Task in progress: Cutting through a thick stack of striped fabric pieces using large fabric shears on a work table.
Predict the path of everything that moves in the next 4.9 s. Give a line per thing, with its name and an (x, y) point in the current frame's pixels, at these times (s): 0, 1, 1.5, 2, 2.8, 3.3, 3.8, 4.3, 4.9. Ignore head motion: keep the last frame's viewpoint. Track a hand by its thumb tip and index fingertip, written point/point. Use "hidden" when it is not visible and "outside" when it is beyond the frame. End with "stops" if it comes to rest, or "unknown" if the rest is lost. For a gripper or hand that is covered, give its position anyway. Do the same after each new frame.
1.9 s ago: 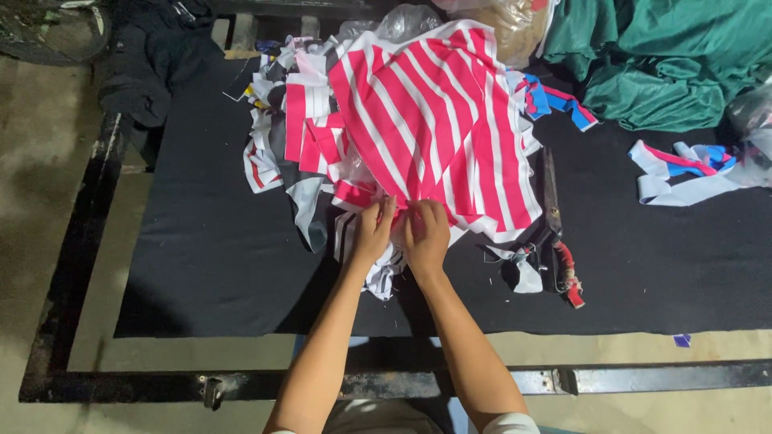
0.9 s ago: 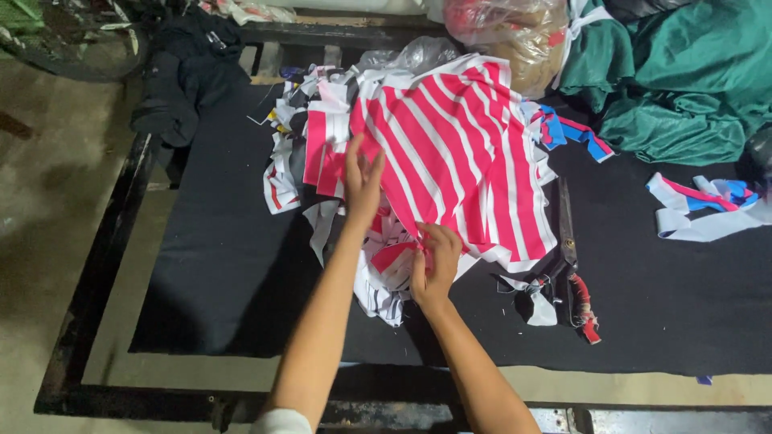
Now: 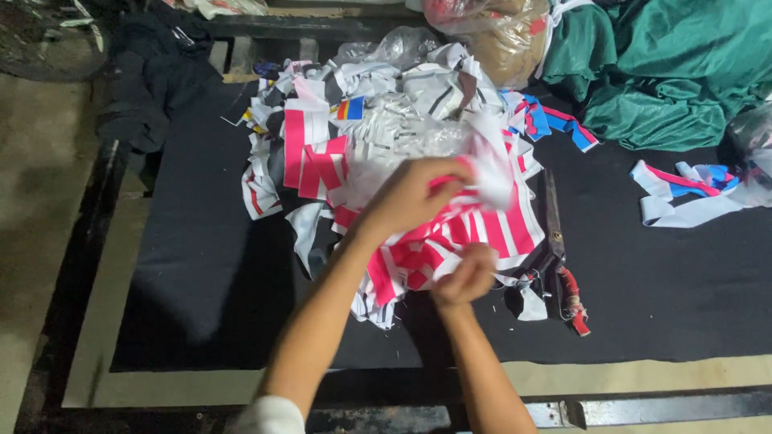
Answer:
pink and white striped fabric piece: (458, 223) (420, 267) (436, 248) (431, 178) (433, 184) (431, 183) (429, 181) (427, 187) (424, 178)
left hand: (458, 197)/(474, 192) (298, 242)/(313, 236) (335, 194)/(345, 189) (370, 209)/(342, 187) (364, 219)/(351, 198) (362, 219)/(350, 198) (356, 213)/(347, 195) (358, 219)/(348, 196) (357, 211)/(350, 197)
right hand: (462, 259)/(462, 250) (482, 287)/(503, 261) (570, 209)/(561, 214) (461, 212)/(484, 185) (475, 224)/(489, 242) (487, 154)/(490, 135) (426, 95)/(426, 85) (396, 98)/(400, 96) (426, 134)/(430, 108)

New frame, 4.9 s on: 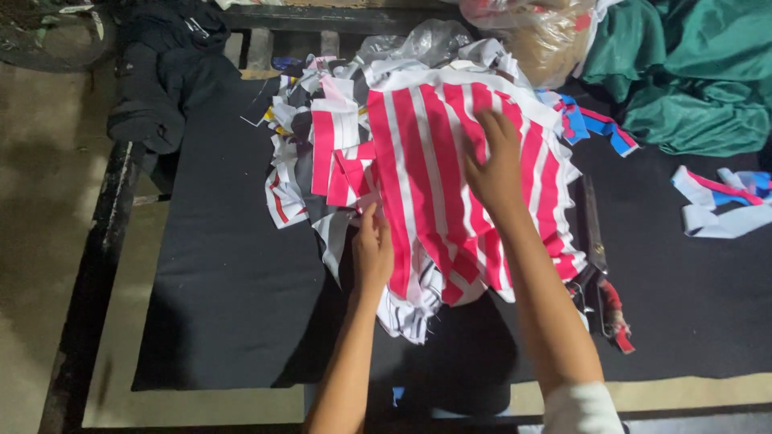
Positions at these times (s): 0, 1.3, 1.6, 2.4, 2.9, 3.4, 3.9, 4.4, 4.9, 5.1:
pink and white striped fabric piece: (461, 187) (474, 181) (470, 185) (471, 192) stops
large fabric shears with cloth-wrapped handles: (598, 263) (595, 259) (596, 261) (620, 274) (495, 299) (471, 357) (458, 343) (450, 338) (446, 331) (445, 325)
left hand: (386, 220)/(376, 204) (410, 223)/(390, 218) (418, 233)/(405, 221) (426, 240)/(415, 237) (413, 224)/(412, 229) (420, 227)/(418, 234) (414, 227)/(414, 224) (414, 232)/(410, 219) stops
right hand: (466, 140)/(471, 111) (578, 292)/(591, 298) (572, 297)/(593, 298) (599, 291)/(595, 307) (517, 361)/(496, 346) outside (480, 425)/(455, 408) (462, 385)/(447, 384) (454, 369)/(444, 373) (452, 364)/(443, 370)

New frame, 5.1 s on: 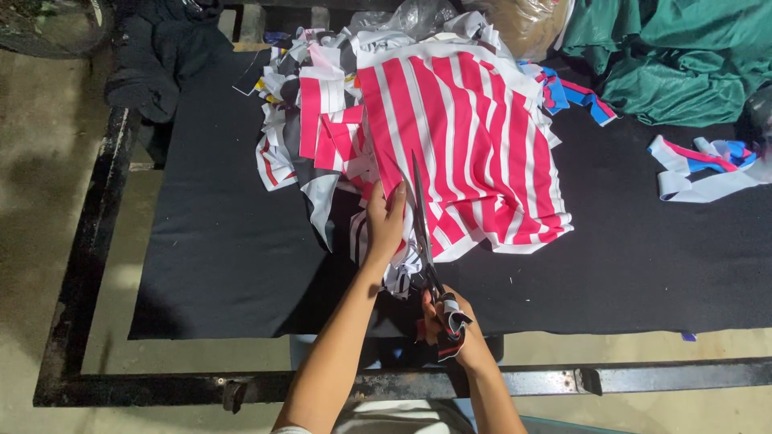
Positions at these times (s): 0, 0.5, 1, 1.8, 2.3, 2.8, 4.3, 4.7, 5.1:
right hand: (435, 299)/(428, 310) (424, 298)/(425, 309) (426, 297)/(428, 312) (428, 305)/(430, 311) (430, 309)/(430, 311) (429, 311)/(430, 312) (431, 319)/(431, 316) (428, 318)/(429, 313) (429, 304)/(430, 302)

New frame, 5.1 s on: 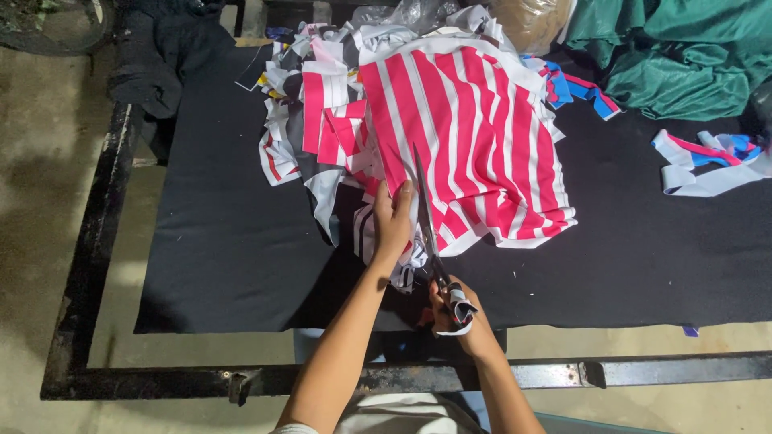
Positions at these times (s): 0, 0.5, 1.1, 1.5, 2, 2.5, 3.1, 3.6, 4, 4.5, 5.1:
large fabric shears with cloth-wrapped handles: (431, 241) (430, 228) (428, 223) (428, 222) (430, 227) (426, 234) stops
left hand: (407, 185)/(404, 179) (409, 190)/(407, 187) (410, 188)/(407, 183) (411, 189)/(408, 182) (409, 194)/(405, 184) (403, 178)/(388, 175) (403, 182)/(393, 176) (399, 176)/(396, 177) (404, 182)/(409, 183) (403, 181)/(406, 180) (403, 184)/(412, 193)
right hand: (432, 299)/(433, 297) (436, 266)/(428, 271) (441, 263)/(434, 263) (436, 263)/(436, 267) (436, 266)/(429, 271) (435, 278)/(427, 283) (422, 290)/(424, 287) (423, 291)/(423, 292) (430, 288)/(427, 296) (432, 287)/(425, 289) (426, 287)/(422, 285)

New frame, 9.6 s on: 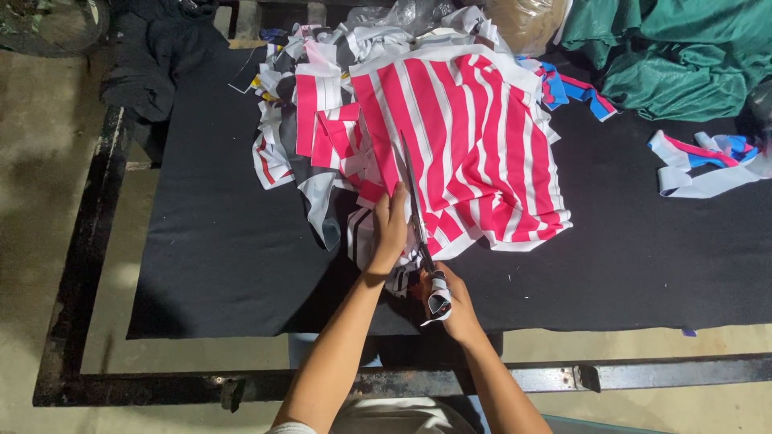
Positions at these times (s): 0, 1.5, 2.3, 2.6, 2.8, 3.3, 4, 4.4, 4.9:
pink and white striped fabric piece: (458, 148) (458, 148) (459, 152) (458, 153) (457, 151) (458, 152) (460, 212) (456, 219) (465, 226)
large fabric shears with cloth-wrapped handles: (421, 233) (422, 233) (569, 287) (618, 220) (609, 219) (614, 227) stops
left hand: (402, 188)/(412, 202) (403, 190)/(413, 192) (388, 180)/(396, 193) (389, 180)/(389, 177) (391, 181)/(394, 185) (399, 189)/(400, 181) (401, 180)/(376, 169) (399, 200)/(385, 170) (386, 197)/(383, 195)
right hand: (424, 276)/(421, 287) (423, 275)/(425, 291) (568, 311)/(559, 297) (609, 255)/(624, 241) (600, 253)/(612, 242) (545, 215)/(560, 200) (448, 206)/(444, 202) (475, 217)/(474, 187) (540, 194)/(550, 192)

